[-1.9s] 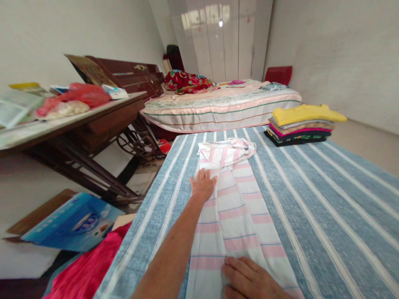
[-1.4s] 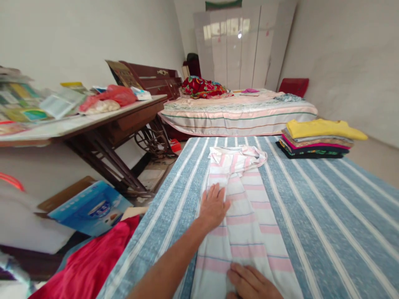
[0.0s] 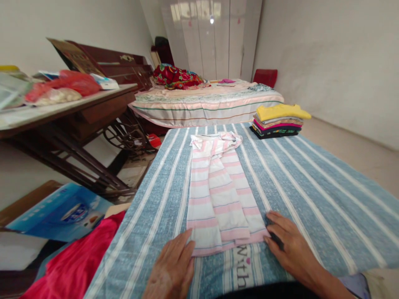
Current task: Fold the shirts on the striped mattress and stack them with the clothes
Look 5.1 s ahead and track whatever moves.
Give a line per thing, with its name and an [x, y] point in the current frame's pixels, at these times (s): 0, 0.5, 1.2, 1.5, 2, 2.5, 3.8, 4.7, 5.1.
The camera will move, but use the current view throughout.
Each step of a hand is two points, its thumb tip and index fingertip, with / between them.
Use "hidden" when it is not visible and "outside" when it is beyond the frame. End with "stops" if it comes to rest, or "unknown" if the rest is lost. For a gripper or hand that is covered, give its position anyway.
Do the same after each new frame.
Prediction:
left hand: [189, 258]/[195, 246] [185, 256]/[188, 244] [183, 257]/[187, 243] [185, 250]/[190, 241] [182, 255]/[186, 243] [182, 256]/[185, 247] [201, 254]/[201, 257] [218, 263]/[217, 229] [223, 273]/[218, 235]
right hand: [269, 236]/[266, 232] [270, 236]/[267, 234] [271, 231]/[266, 231] [274, 229]/[266, 226] [277, 233]/[272, 229] [262, 232]/[255, 227] [255, 247]/[249, 243] [241, 270]/[234, 239] [240, 260]/[232, 242]

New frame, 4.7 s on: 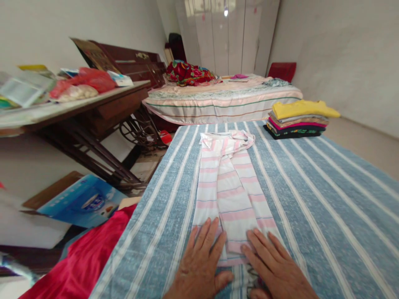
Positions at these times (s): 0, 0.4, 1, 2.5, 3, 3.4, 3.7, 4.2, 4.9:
pink and white striped shirt: [229, 188] [229, 190] [228, 184] [226, 188] [226, 187] [224, 182] [223, 175] [223, 167] [225, 166]
left hand: [225, 273]/[225, 237] [231, 286]/[227, 243] [221, 263]/[225, 247] [240, 260]/[236, 257] unknown
right hand: [251, 285]/[244, 250] [251, 276]/[242, 253] [260, 247]/[253, 234] [246, 241]/[239, 225] [234, 244]/[229, 227] [238, 233]/[229, 221] [238, 202]/[235, 192] [241, 140]/[241, 136] [250, 135]/[252, 138]

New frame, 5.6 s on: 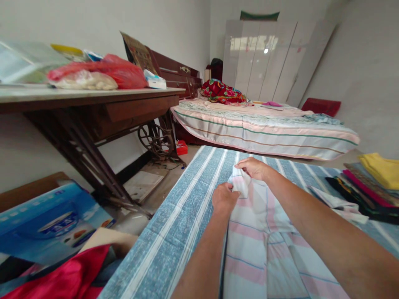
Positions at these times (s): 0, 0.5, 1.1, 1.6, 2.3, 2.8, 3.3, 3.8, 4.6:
left hand: [238, 194]/[234, 191] [241, 196]/[239, 197] [245, 197]/[240, 195] [246, 192]/[241, 194] [246, 195]/[241, 194] [242, 196]/[234, 198] [236, 192]/[233, 198] [236, 192]/[234, 197] [238, 204]/[233, 205]
right hand: [234, 169]/[238, 169] [235, 169]/[237, 172] [235, 178]/[238, 179] [238, 170]/[237, 182] [241, 172]/[234, 181] [235, 170]/[239, 170] [234, 171]/[237, 171] unknown

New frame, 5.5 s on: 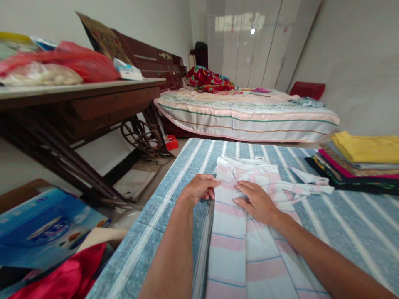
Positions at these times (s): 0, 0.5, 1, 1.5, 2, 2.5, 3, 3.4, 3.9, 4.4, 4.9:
left hand: [221, 185]/[216, 188] [219, 183]/[217, 186] [221, 181]/[217, 183] [218, 181]/[213, 183] [220, 180]/[216, 182] [218, 181]/[217, 183] [217, 184]/[218, 182] [218, 183]/[219, 182] [217, 184]/[218, 182] [215, 180]/[213, 177] [229, 179]/[225, 181]
right hand: [236, 200]/[234, 190] [237, 200]/[235, 191] [237, 199]/[235, 192] [237, 198]/[236, 193] [237, 197]/[236, 192] [235, 170]/[234, 167] unknown

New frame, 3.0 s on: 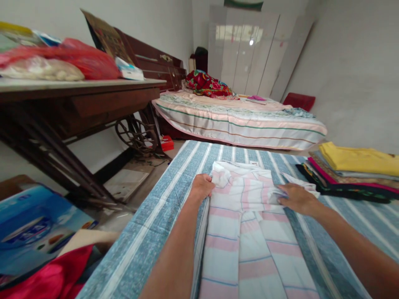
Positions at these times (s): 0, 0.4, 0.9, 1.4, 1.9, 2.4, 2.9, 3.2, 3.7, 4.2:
pink and white striped shirt: [248, 231] [249, 230] [248, 230] [248, 231] [244, 230] [246, 233] [241, 238] stops
left hand: [214, 187]/[214, 185] [214, 186]/[215, 185] [213, 187]/[215, 185] [212, 183]/[210, 180] [225, 182]/[222, 184] [221, 170]/[217, 173] [216, 166]/[211, 169] [213, 163]/[209, 167] stops

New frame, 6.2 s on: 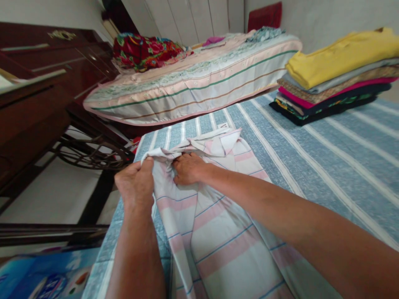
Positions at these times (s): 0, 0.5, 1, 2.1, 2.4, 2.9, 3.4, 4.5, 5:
pink and white striped shirt: [221, 222] [221, 222] [223, 221] [228, 220] [228, 221] [232, 218] [233, 213] [230, 203] [229, 204]
left hand: [153, 160]/[153, 167] [158, 160]/[156, 168] [172, 159]/[171, 172] unknown
right hand: [173, 178]/[175, 167] [173, 187]/[176, 170] [179, 184]/[180, 175] [185, 182]/[185, 175] [186, 180]/[186, 175] [189, 174]/[190, 172] [192, 167]/[188, 165] [197, 140]/[194, 141] [231, 146]/[224, 149]

